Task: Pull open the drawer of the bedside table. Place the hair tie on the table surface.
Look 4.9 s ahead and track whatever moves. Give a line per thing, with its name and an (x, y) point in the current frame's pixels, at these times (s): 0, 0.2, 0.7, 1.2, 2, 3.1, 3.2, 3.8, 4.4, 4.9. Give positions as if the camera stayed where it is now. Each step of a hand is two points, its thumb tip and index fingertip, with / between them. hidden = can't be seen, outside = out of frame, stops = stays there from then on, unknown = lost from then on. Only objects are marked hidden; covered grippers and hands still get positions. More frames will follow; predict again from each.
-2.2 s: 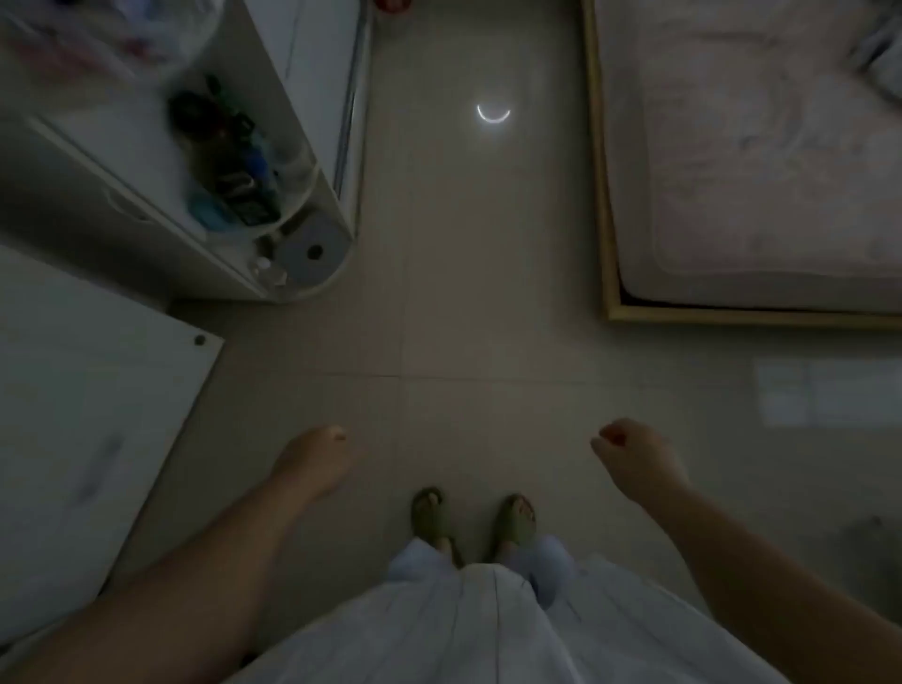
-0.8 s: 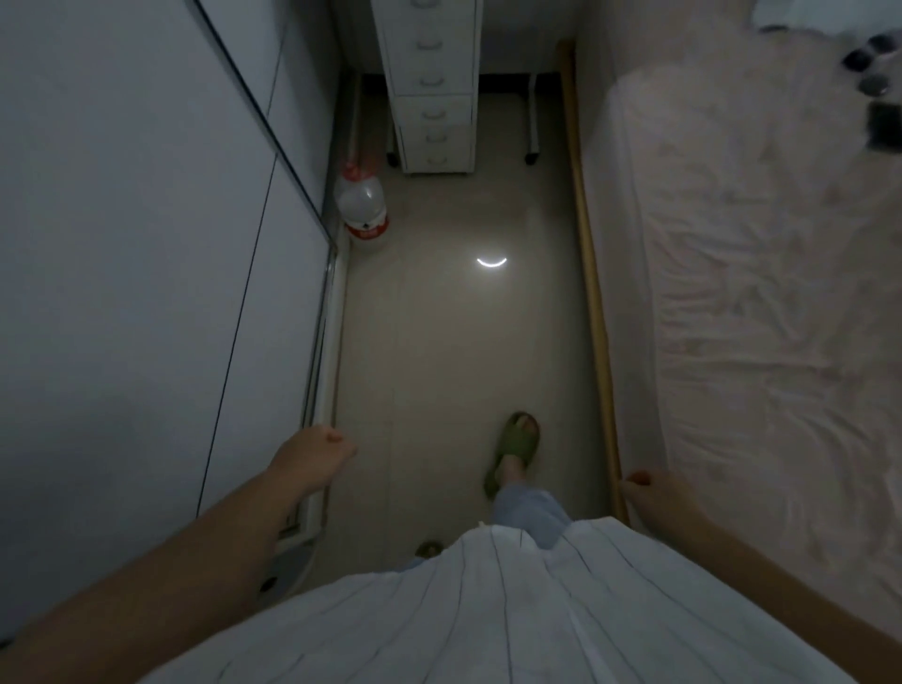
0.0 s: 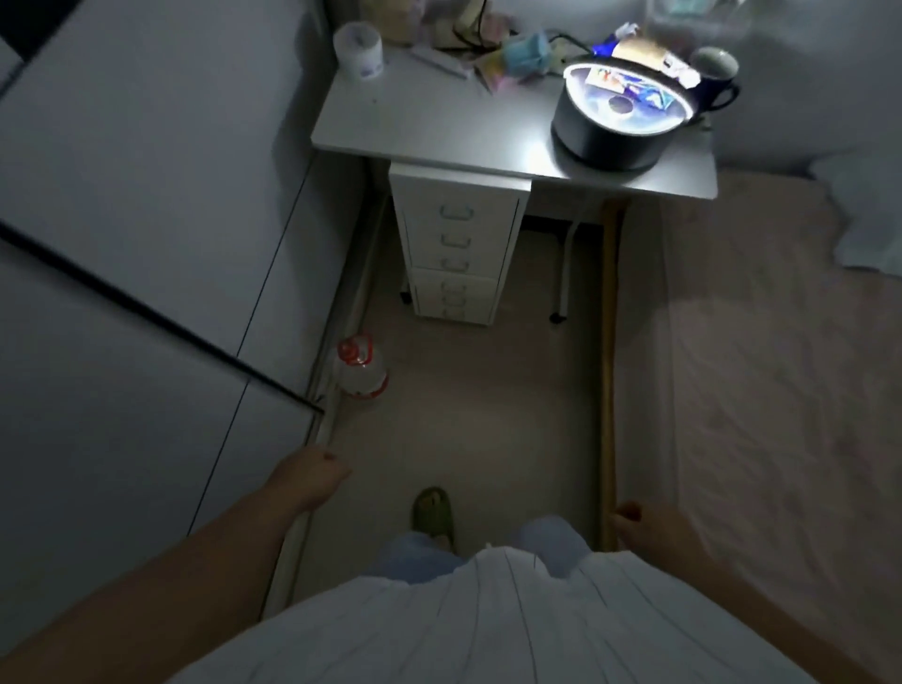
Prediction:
white drawer with metal handle: (457, 207) (457, 207) (457, 207) (457, 207) (454, 210) (450, 235) (449, 237) (449, 249) (442, 236) (442, 236)
black hair tie: hidden hidden hidden hidden hidden (402, 142) (402, 142) (402, 142) (402, 142) (398, 196)
left hand: (351, 463)/(351, 474) (378, 361)/(372, 373) (410, 259)/(405, 275) (414, 186)/(421, 201) (425, 191)/(445, 203) (405, 262)/(432, 269) (405, 264)/(432, 268) (366, 246)/(376, 263) (386, 235)/(387, 239) (386, 241)/(385, 248)
right hand: (613, 515)/(610, 529) (599, 417)/(601, 422) (553, 215)/(554, 218) (492, 128)/(491, 121) (492, 160)/(476, 143) (494, 258)/(493, 266) (497, 267)/(492, 265) (496, 287)/(494, 287) (490, 264)/(499, 264) (429, 243)/(427, 244)

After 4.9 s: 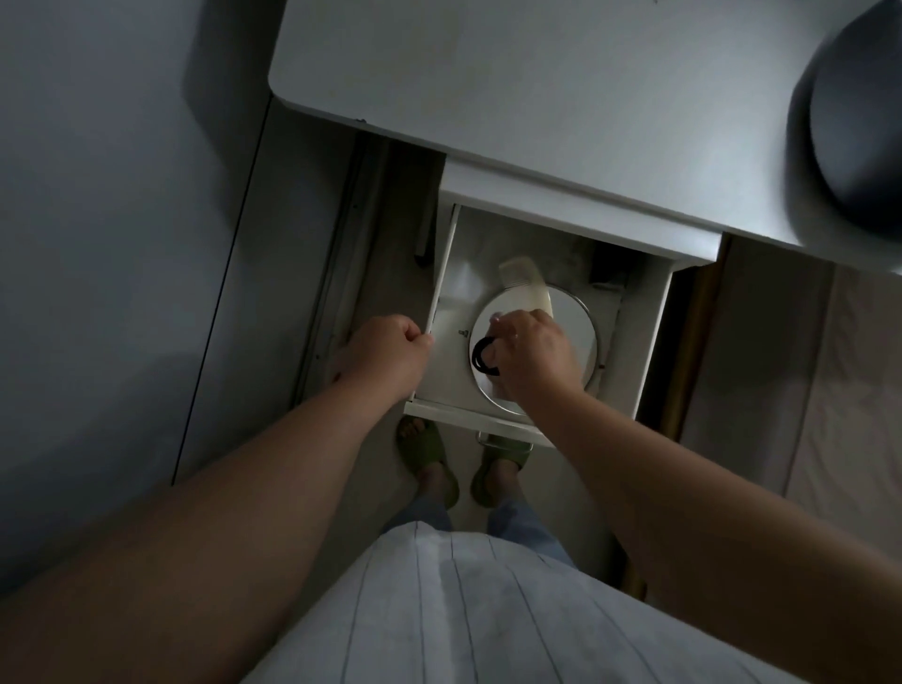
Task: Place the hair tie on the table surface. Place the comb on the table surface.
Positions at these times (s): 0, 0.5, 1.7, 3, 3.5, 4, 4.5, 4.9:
black hair tie: (489, 355) (480, 350) (483, 62) stops
cream plastic comb: (536, 306) (536, 306) (536, 306) (534, 327) (583, 195) (579, 37) (563, 27) (563, 29)
left hand: (429, 330)/(427, 348) (430, 331)/(426, 348) (441, 291)/(440, 307) (439, 294)/(438, 302) (440, 293)/(432, 310) (441, 273)/(439, 275) stops
right hand: (505, 334)/(498, 321) (501, 337)/(494, 334) (541, 144)/(546, 137) (539, 357)/(543, 350) (571, 237)/(569, 238) (559, 73)/(565, 83) (554, 59)/(568, 65) (542, 85)/(562, 32)

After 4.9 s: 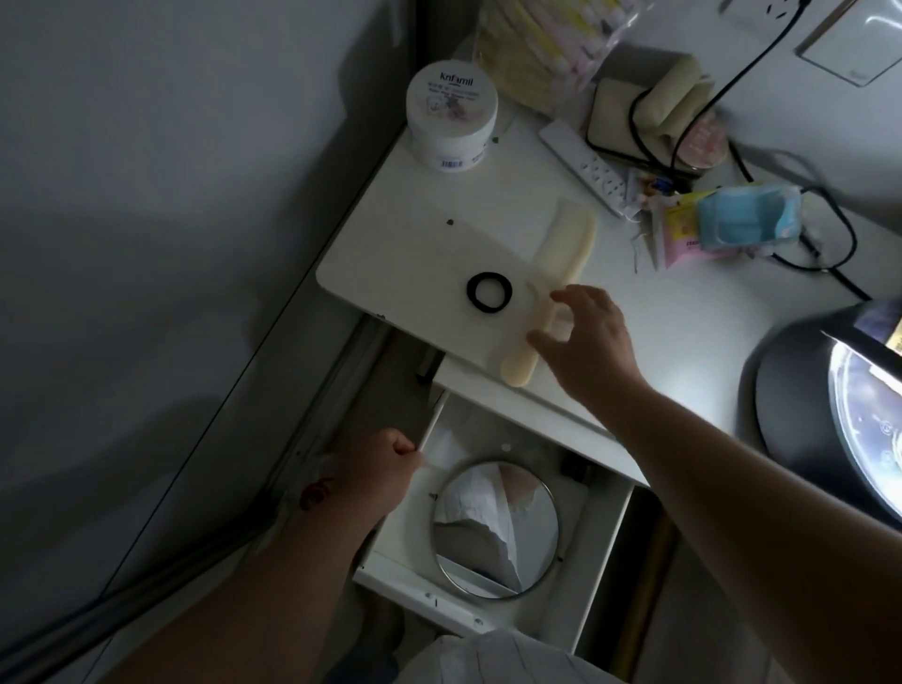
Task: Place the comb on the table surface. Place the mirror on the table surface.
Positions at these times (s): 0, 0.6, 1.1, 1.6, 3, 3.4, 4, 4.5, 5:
round metal-rimmed mirror: (496, 529) (496, 529) (496, 529) (496, 528) (635, 403) (646, 370) (642, 356) (650, 349) (652, 346)
left hand: (422, 450)/(418, 452) (423, 450)/(417, 453) (429, 465)/(430, 449) (456, 499)/(450, 491) (576, 365)/(572, 367) (603, 338)/(592, 346) (592, 330)/(595, 350) (628, 326)/(632, 330) (487, 380)/(489, 386)
right hand: (529, 329)/(553, 289) (521, 331)/(546, 276) (554, 468)/(564, 440) (523, 548)/(536, 528) (698, 462)/(712, 419) (712, 423)/(723, 385) (704, 407)/(707, 376) (702, 408)/(706, 371) (675, 521)/(692, 489)

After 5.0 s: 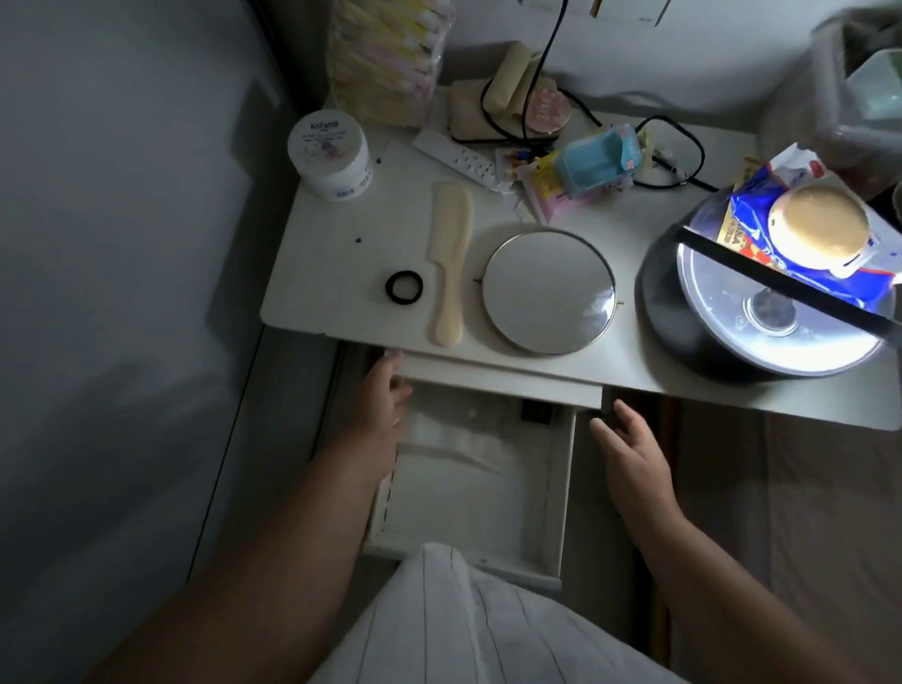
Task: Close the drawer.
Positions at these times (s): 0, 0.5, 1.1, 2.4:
white drawer with metal handle: (475, 482) (475, 482) (478, 452) (485, 401)
left hand: (405, 356)/(417, 362) (342, 464)/(358, 510) (339, 447)/(367, 484) (365, 350)/(386, 365)
right hand: (586, 422)/(603, 394) (560, 530)/(529, 536) (588, 512)/(536, 527) (603, 382)/(558, 395)

